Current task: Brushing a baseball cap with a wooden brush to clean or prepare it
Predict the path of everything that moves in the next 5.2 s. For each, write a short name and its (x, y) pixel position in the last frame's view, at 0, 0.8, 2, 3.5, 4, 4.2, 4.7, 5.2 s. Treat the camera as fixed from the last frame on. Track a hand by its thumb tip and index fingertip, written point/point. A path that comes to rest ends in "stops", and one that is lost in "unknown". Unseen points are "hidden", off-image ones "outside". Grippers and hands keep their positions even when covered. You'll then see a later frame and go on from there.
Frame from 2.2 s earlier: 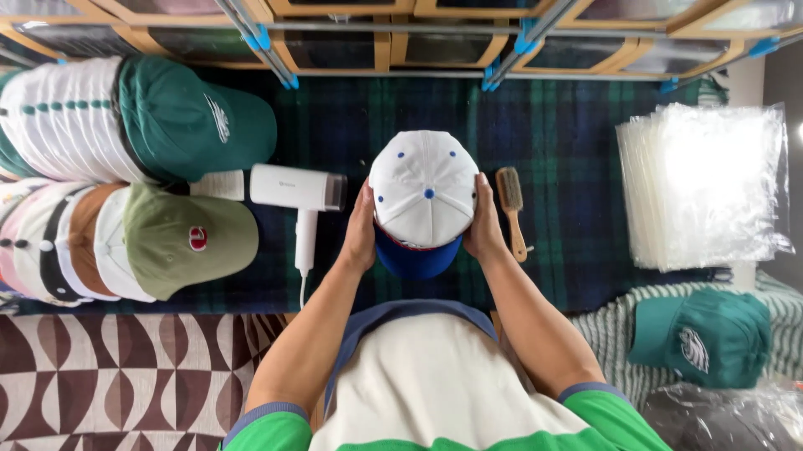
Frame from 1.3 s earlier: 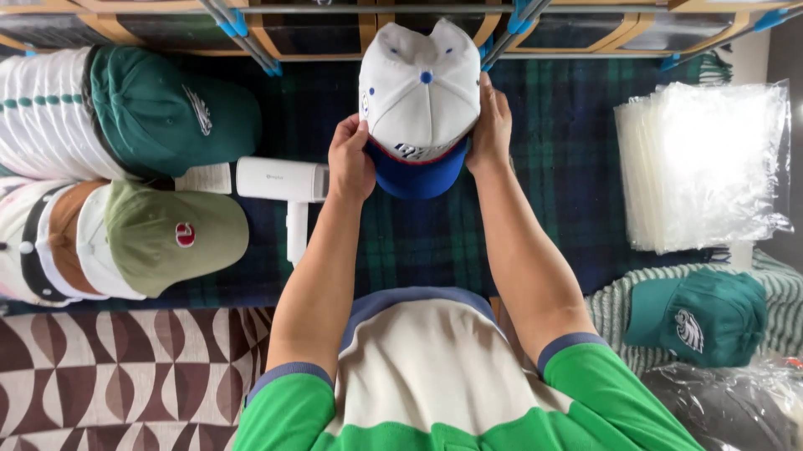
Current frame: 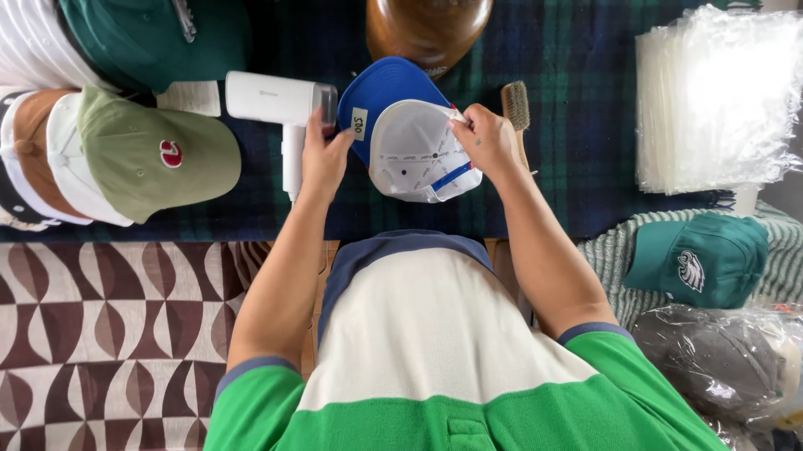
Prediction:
white baseball cap with blue brim: (410, 133) (435, 152) (450, 155) (447, 155) (442, 156) (452, 153) (447, 150) (442, 155)
wooden brush: (517, 115) (517, 99) (395, 175) (406, 152) (455, 112) (398, 166) (424, 126) (459, 108)
left hand: (350, 129)/(317, 108) (381, 167)/(372, 155) (406, 185)/(395, 172) (400, 185)/(390, 176) (401, 188)/(389, 174) (408, 193)/(394, 176) (404, 185)/(392, 172) (401, 185)/(390, 173)
right hand: (451, 125)/(465, 127) (530, 145)/(546, 116) (421, 190)/(423, 176) (426, 179)/(433, 175) (456, 143)/(470, 136) (421, 181)/(428, 175) (443, 158)/(451, 165) (462, 140)/(470, 144)

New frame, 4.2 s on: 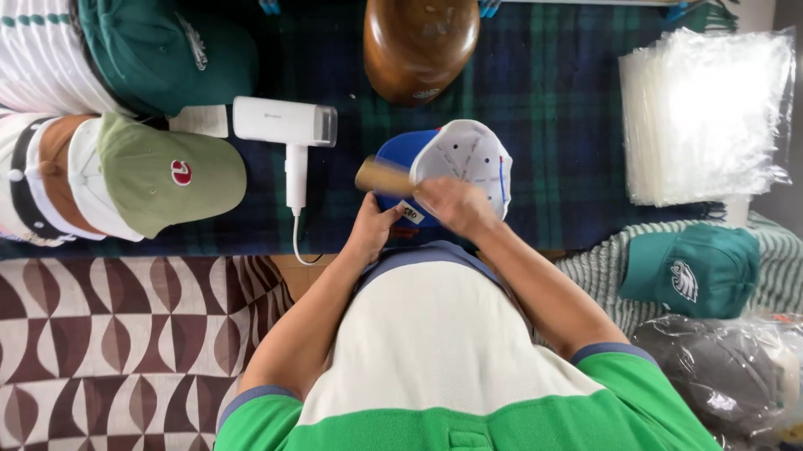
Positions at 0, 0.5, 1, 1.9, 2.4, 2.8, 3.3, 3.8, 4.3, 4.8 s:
white baseball cap with blue brim: (445, 169) (441, 166) (436, 172) (433, 172) (445, 176) (441, 165) (444, 187) (389, 154) (393, 156) (397, 144)
wooden brush: (394, 182) (417, 145) (451, 128) (444, 137) (414, 143) (411, 155) (426, 155) (456, 144) (444, 171) (423, 184)
left hand: (404, 207)/(391, 191) (400, 200)/(389, 188) (398, 200)/(387, 189) (395, 201)/(387, 191) (405, 207)/(398, 199) (403, 204)/(395, 191) (397, 187)/(380, 155) (357, 171)/(356, 179) (376, 181)/(377, 192) (382, 162)/(382, 173)
right hand: (416, 196)/(422, 190) (436, 174)/(444, 181) (454, 157)/(463, 160) (447, 170)/(458, 168) (427, 172)/(438, 174) (435, 183)/(444, 180) (442, 178)/(449, 167) (473, 175)/(470, 171) (458, 200)/(462, 200) (438, 206)/(448, 207)

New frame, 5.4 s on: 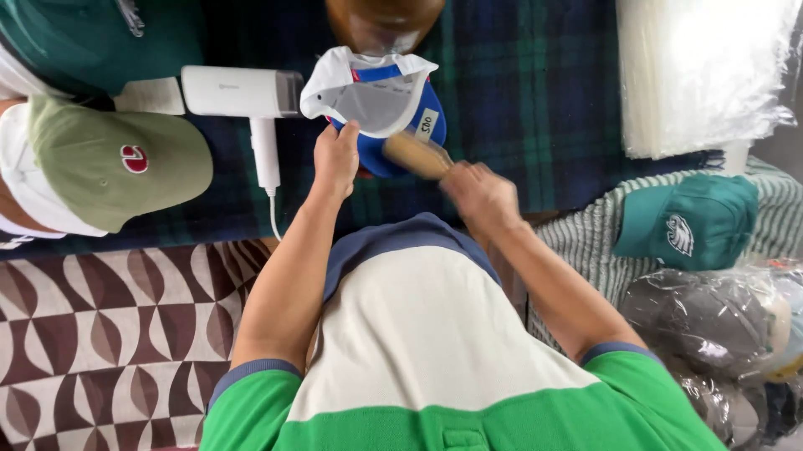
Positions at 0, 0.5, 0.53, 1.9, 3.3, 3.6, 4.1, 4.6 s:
white baseball cap with blue brim: (374, 109) (378, 105) (377, 104) (418, 123) (407, 122) (408, 125) (406, 126) (417, 129)
wooden brush: (422, 158) (420, 173) (419, 179) (402, 150) (429, 121) (429, 122) (433, 128) (395, 145)
left hand: (354, 124)/(357, 135) (365, 117)/(365, 131) (364, 119)/(363, 131) (388, 169)/(374, 152) (374, 174)/(367, 168) (377, 176)/(369, 171) (377, 176)/(371, 172) (384, 180)/(379, 176)
right hand: (445, 179)/(454, 181) (440, 195)/(448, 187) (451, 186)/(458, 179) (413, 172)/(419, 165) (445, 155)/(444, 145) (441, 148)/(441, 137) (447, 157)/(450, 150) (416, 162)/(416, 154)

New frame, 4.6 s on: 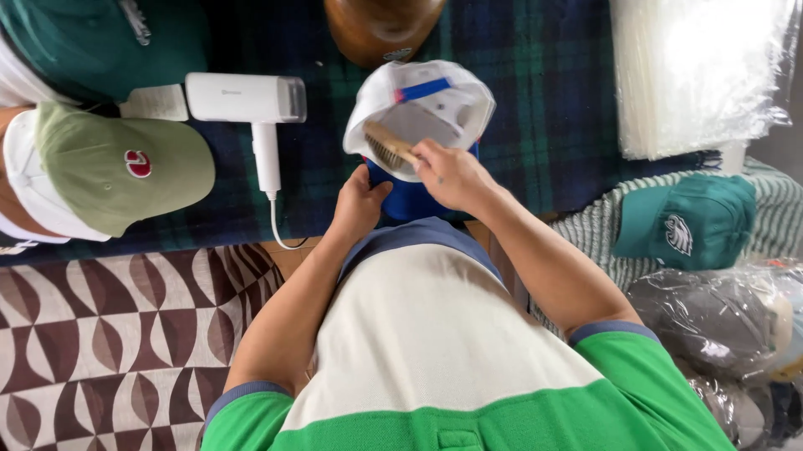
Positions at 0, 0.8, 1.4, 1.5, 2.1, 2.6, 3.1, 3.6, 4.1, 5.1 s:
white baseball cap with blue brim: (418, 133) (414, 136) (409, 141) (417, 142) (410, 129) (409, 130) (400, 113) (406, 114) (402, 134) (393, 109)
wooden brush: (397, 148) (432, 129) (433, 129) (394, 143) (452, 139) (395, 142) (431, 112) (399, 130) (387, 43) (433, 135)
left hand: (385, 184)/(380, 179) (379, 182)/(372, 186) (369, 181)/(364, 185) (374, 171)/(365, 167) (361, 130)/(357, 122) (369, 120)/(362, 112) (364, 105)/(358, 96) (373, 110)/(367, 103) (389, 94)/(371, 104) (346, 124)/(346, 137)
right hand: (417, 164)/(417, 157) (449, 153)/(449, 148) (445, 159)/(446, 144) (411, 169)/(411, 158) (461, 164)/(464, 150) (419, 174)/(419, 160) (449, 149)/(450, 137) (419, 163)/(421, 150) (424, 104)/(414, 71) (450, 162)/(441, 162)

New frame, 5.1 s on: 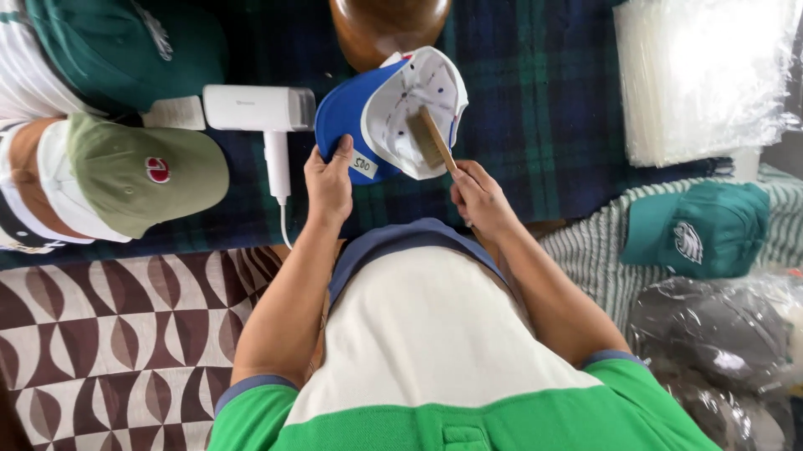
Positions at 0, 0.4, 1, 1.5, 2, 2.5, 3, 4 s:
wooden brush: (433, 140) (420, 130) (417, 132) (393, 134) (438, 121) (400, 140) (409, 152) (410, 152)
right hand: (450, 166)/(441, 166) (441, 166)/(442, 154) (437, 171)/(438, 155) (412, 168)/(410, 159) (445, 157)/(450, 143) (424, 177)/(424, 160) (435, 178)/(430, 166) (430, 173)/(430, 167)

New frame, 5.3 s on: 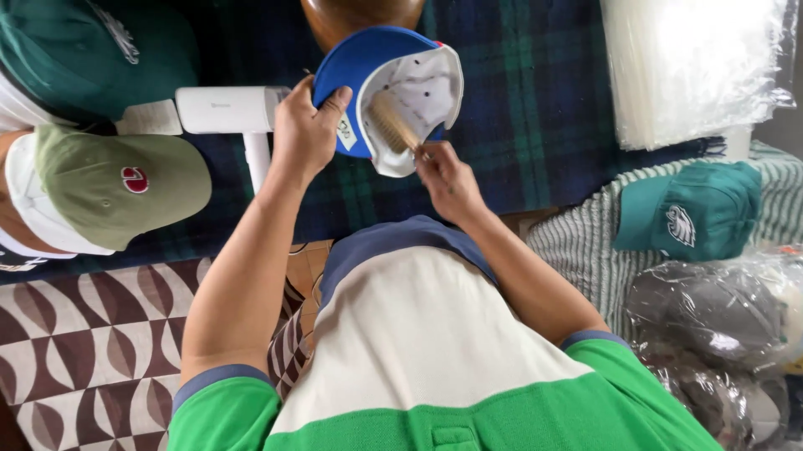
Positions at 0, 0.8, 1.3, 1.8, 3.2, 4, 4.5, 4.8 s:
white baseball cap with blue brim: (389, 100) (365, 105) (356, 99) (401, 105) (396, 84) (400, 77) (400, 89) (401, 87)
wooden brush: (398, 129) (412, 155) (459, 118) (481, 22) (395, 160) (417, 136) (389, 155) (391, 155)
left hand: (346, 89)/(338, 104) (332, 107)/(329, 131) (315, 79)/(301, 93) unknown
right hand: (420, 161)/(418, 158) (430, 177)/(429, 165) (471, 160)/(489, 165) (442, 62)/(473, 61) (429, 169)/(419, 165) (446, 162)/(434, 140) (423, 170)/(405, 150) (427, 169)/(411, 152)

